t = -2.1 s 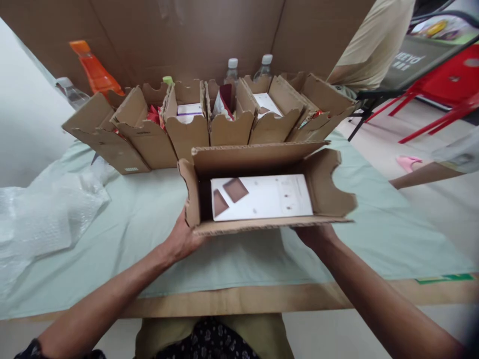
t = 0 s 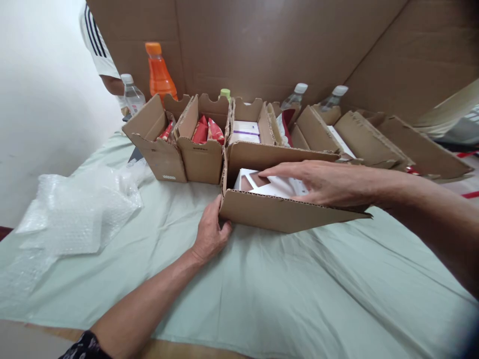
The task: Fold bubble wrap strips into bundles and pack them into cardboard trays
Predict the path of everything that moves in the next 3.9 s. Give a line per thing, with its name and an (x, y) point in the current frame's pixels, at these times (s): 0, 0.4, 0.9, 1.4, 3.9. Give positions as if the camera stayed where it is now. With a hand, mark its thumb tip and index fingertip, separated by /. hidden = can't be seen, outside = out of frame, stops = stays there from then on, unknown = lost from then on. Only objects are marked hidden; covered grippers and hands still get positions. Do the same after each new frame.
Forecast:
white product box with brown squares: (271, 185) (269, 185) (261, 183) (275, 182) (275, 182)
clear bubble wrap strip: (84, 210) (84, 210) (84, 210) (84, 210) (215, 308)
left hand: (225, 221)/(226, 199) (225, 221)/(227, 199) (225, 221)/(226, 198) (225, 222)/(226, 199) outside/(189, 295)
right hand: (279, 203)/(255, 179) (267, 202)/(246, 172) (256, 197)/(236, 173) (271, 174)/(256, 166) (253, 358)/(227, 294)

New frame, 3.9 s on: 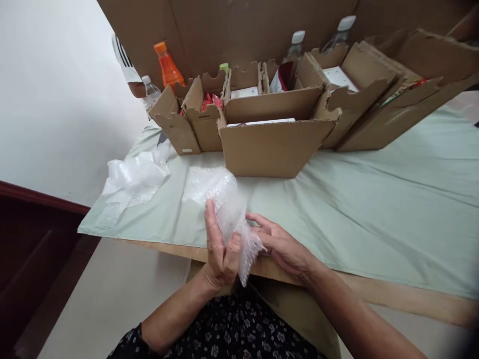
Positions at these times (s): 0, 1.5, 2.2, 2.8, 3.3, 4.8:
clear bubble wrap strip: (225, 211) (254, 221) (260, 222) (268, 207) (260, 224) (264, 215)
left hand: (234, 232)/(205, 200) (226, 224)/(230, 213) (224, 224)/(224, 207) (216, 192)/(217, 195) (208, 241)/(208, 242) (212, 196)/(210, 201)
right hand: (248, 229)/(237, 214) (311, 210)/(306, 205) (329, 212)/(323, 214) (357, 199)/(347, 200) (353, 271)/(342, 266) (332, 203)/(338, 186)

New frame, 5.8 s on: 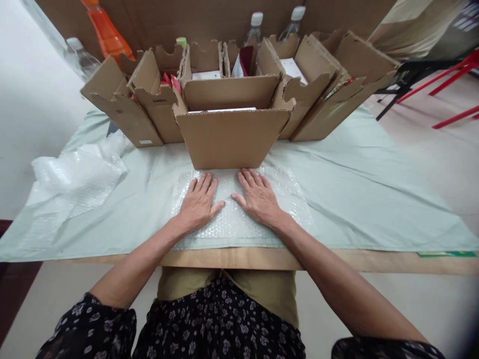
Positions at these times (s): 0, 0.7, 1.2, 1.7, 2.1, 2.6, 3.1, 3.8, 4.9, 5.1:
clear bubble wrap strip: (236, 202) (233, 204) (237, 208) (237, 204) (239, 204) (240, 206) (242, 209) (240, 197) (233, 212) (218, 223)
left hand: (221, 200)/(215, 180) (193, 202)/(187, 184) (218, 214)/(216, 192) (198, 215)/(199, 198) (216, 234)/(216, 211) (209, 234)/(229, 220) (208, 226)/(214, 227) (186, 195)/(183, 195) (173, 198)/(168, 202) (159, 187)/(161, 186)
right hand: (232, 192)/(237, 174) (281, 193)/(284, 179) (248, 214)/(248, 192) (271, 238)/(265, 219) (256, 233)/(249, 226) (266, 226)/(254, 225) (292, 230)/(280, 225) (297, 195)/(297, 201) (286, 204)/(290, 205) (262, 234)/(255, 215)

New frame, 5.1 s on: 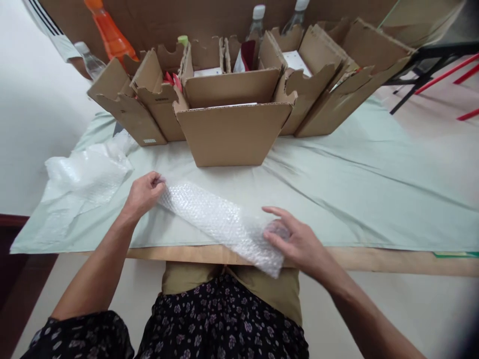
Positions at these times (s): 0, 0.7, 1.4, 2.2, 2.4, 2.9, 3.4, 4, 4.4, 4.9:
clear bubble wrap strip: (219, 219) (198, 213) (182, 197) (182, 195) (180, 194) (182, 202) (183, 199) (179, 200) (183, 211) (186, 218)
left hand: (162, 184)/(164, 184) (183, 168)/(184, 154) (173, 231)/(189, 209) (181, 220)/(171, 200) (183, 225)/(174, 207) (177, 224)/(181, 217) (180, 225)/(182, 216) (178, 219)/(177, 210) (177, 222)/(180, 215) (176, 222)/(178, 214)
right hand: (264, 231)/(257, 211) (216, 245)/(204, 239) (214, 209)/(199, 215) (204, 227)/(195, 213) (203, 223)/(195, 219) (199, 217)/(194, 214) (195, 224)/(190, 223) (197, 218)/(190, 216) (194, 224)/(191, 215) (192, 225)/(192, 216)

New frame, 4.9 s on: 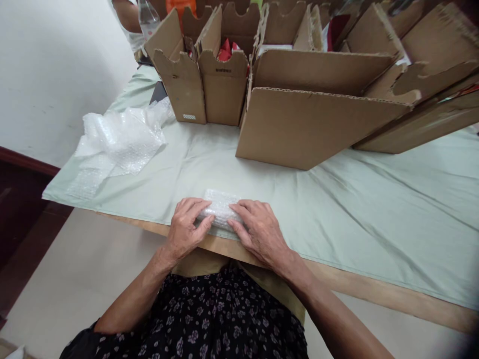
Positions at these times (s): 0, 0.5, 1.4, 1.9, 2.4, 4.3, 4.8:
white product box with brown squares: (315, 90) (315, 90) (315, 90) (315, 90) (315, 90) (315, 90) (306, 98)
clear bubble wrap strip: (221, 209) (225, 202) (261, 232) (291, 234) outside hidden (370, 105)
left hand: (210, 212)/(213, 204) (214, 211)/(205, 191) (246, 241)/(256, 202) (276, 212)/(301, 166) (284, 119)/(294, 106) (285, 115)/(297, 96) (254, 131)/(241, 96)
right hand: (227, 219)/(226, 209) (234, 211)/(231, 204) (258, 242)/(248, 209) (304, 233)/(294, 232) outside (389, 30)/(397, 60) (365, 132)/(363, 122)

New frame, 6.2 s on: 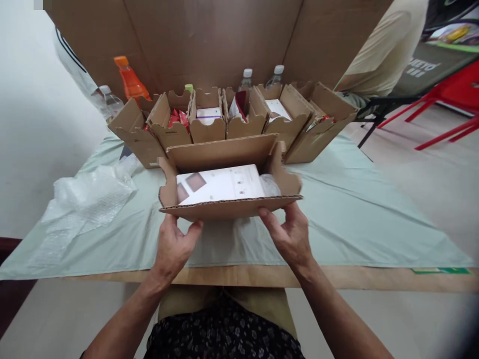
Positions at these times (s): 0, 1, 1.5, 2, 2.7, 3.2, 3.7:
brown cardboard tray: (228, 185) (289, 197) (361, 189) (374, 186) (422, 196) (397, 158) hidden
white product box with brown squares: (220, 185) (282, 199) (362, 183) (378, 178) (433, 194) (410, 156) hidden
clear bubble wrap strip: (269, 185) (339, 186) (403, 169) (415, 164) (419, 154) hidden hidden
left hand: (199, 219)/(189, 201) (267, 249)/(260, 210) (301, 245)/(289, 205) (318, 241)/(305, 201) (337, 262)/(342, 222) (332, 263)/(344, 240) (337, 265)/(344, 252)
right hand: (259, 207)/(264, 195) (351, 210)/(325, 199) unknown

